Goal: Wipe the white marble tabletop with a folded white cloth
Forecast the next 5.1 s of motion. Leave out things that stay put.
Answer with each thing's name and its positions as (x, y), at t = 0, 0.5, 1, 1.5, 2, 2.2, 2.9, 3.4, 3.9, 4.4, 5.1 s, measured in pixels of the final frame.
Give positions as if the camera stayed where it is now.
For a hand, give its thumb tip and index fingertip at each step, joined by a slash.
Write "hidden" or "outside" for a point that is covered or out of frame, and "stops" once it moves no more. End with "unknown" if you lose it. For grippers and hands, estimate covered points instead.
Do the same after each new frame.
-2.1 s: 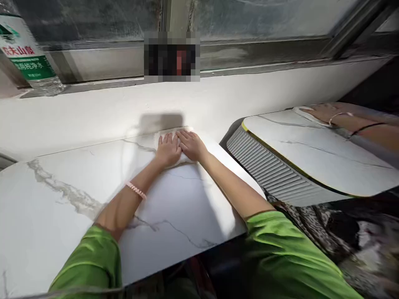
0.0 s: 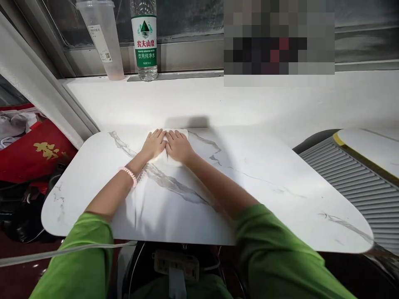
folded white cloth: (167, 146) (154, 169) (86, 199) (120, 149) (136, 212) (145, 194) (158, 158) (183, 215) (180, 149) (193, 203) (202, 148)
left hand: (163, 142)/(165, 133) (149, 167)/(152, 153) (75, 191)/(85, 175) (115, 145)/(118, 137) (131, 208)/(135, 188) (140, 191)/(144, 175) (154, 155)/(157, 145) (181, 200)/(182, 185) (179, 140)/(181, 140) (194, 193)/(195, 175) (203, 143)/(200, 134)
right hand: (167, 144)/(167, 134) (152, 168)/(154, 154) (74, 195)/(83, 175) (118, 145)/(119, 136) (135, 209)/(131, 188) (145, 192)/(143, 174) (159, 155)/(158, 145) (186, 205)/(179, 190) (184, 143)/(181, 136) (197, 195)/(193, 175) (207, 141)/(201, 134)

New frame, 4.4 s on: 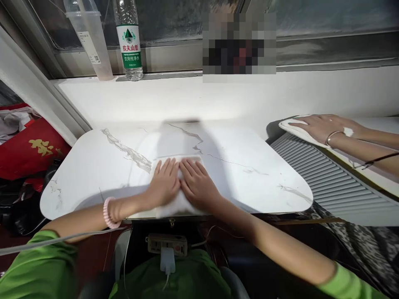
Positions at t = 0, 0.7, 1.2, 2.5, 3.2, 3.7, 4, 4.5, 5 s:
folded white cloth: (178, 186) (187, 141) (234, 184) (205, 180) (182, 136) (175, 179) (165, 179) (156, 136) (142, 189)
left hand: (178, 177)/(179, 162) (187, 136)/(185, 128) (237, 178)/(230, 161) (208, 173)/(208, 158) (180, 129)/(182, 124) (175, 174)/(175, 160) (164, 172)/(166, 160) (153, 133)/(157, 127) (138, 183)/(144, 168)
right hand: (181, 178)/(178, 163) (190, 134)/(186, 128) (239, 176)/(229, 161) (212, 171)/(207, 157) (185, 127)/(182, 124) (179, 171)/(175, 159) (166, 174)/(163, 159) (158, 133)/(158, 127) (142, 186)/(142, 168)

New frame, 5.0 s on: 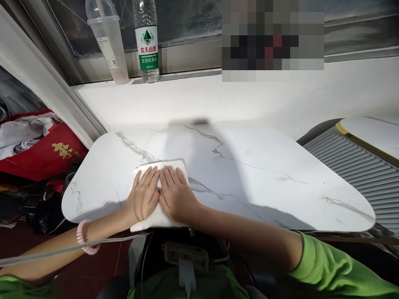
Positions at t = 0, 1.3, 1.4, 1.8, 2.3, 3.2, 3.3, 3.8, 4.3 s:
folded white cloth: (160, 194) (94, 196) (95, 191) (120, 145) (135, 168) (160, 144) (163, 148) (192, 191) (186, 139)
left hand: (155, 188)/(161, 172) (84, 192)/(93, 177) (87, 186)/(94, 172) (117, 141)/(121, 134) (132, 168)/(135, 155) (157, 138)/(160, 132) (161, 144)/(161, 136) (190, 187)/(195, 169) (183, 134)/(186, 129)
right hand: (160, 191)/(159, 173) (88, 195)/(91, 174) (89, 189)/(92, 170) (119, 141)/(121, 134) (135, 168)/(134, 155) (162, 138)/(158, 131) (166, 144)/(161, 137) (194, 188)/(188, 170) (188, 135)/(185, 128)

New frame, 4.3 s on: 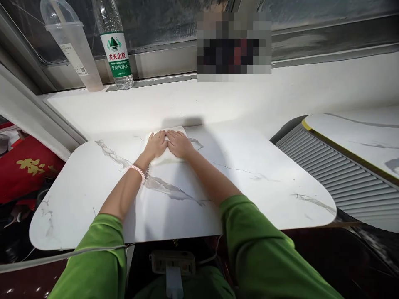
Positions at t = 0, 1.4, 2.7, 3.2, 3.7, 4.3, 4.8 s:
folded white cloth: (167, 145) (197, 173) (262, 170) (228, 138) (224, 180) (207, 154) (194, 143)
left hand: (164, 140)/(166, 134) (196, 166)/(196, 154) (271, 166)/(263, 151) (233, 131)/(230, 124) (228, 175)/(224, 158) (207, 147)/(207, 138) (195, 138)/(195, 130)
right hand: (169, 141)/(165, 133) (201, 167)/(193, 155) (272, 166)/(258, 150) (234, 132)/(229, 124) (230, 174)/(221, 160) (211, 147)/(204, 139) (200, 137)/(195, 130)

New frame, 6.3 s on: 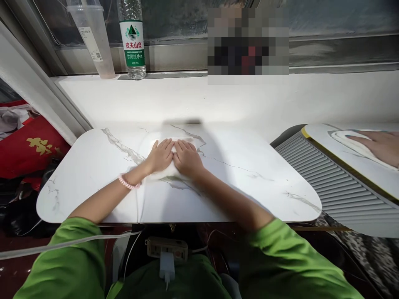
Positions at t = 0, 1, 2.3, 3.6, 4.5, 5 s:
folded white cloth: (173, 160) (154, 140) (130, 145) (97, 150) (116, 196) (129, 148)
left hand: (171, 152)/(174, 143) (149, 135)/(155, 129) (127, 140)/(130, 133) (93, 147)/(98, 139) (113, 189)/(117, 172) (126, 143)/(129, 136)
right hand: (175, 152)/(175, 143) (154, 135)/(154, 130) (129, 141)/(129, 133) (95, 147)/(97, 141) (117, 190)/(114, 174) (130, 144)/(129, 137)

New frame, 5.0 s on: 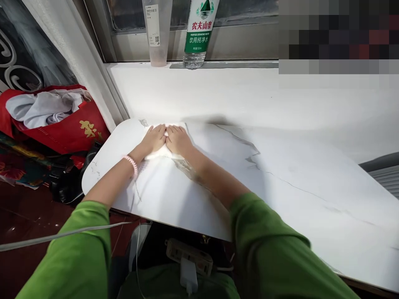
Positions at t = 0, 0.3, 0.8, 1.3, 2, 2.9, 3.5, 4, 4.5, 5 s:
folded white cloth: (165, 140) (169, 138) (193, 197) (202, 148) (218, 186) (240, 145) (268, 200) (335, 203) (310, 155) (284, 189)
left hand: (163, 136)/(167, 128) (167, 133)/(170, 125) (194, 190)/(194, 171) (203, 141)/(205, 132) (221, 178)/(221, 161) (243, 136)/(239, 129) (290, 199)/(280, 175) (361, 202)/(341, 177) (328, 148)/(321, 137) (301, 186)/(298, 170)
right hand: (168, 137)/(166, 129) (173, 133)/(170, 127) (195, 191)/(190, 172) (208, 143)/(203, 134) (225, 180)/(220, 164) (248, 134)/(239, 130) (288, 192)/(271, 173) (360, 194)/(332, 176) (331, 145)/(314, 137) (306, 183)/(300, 168)

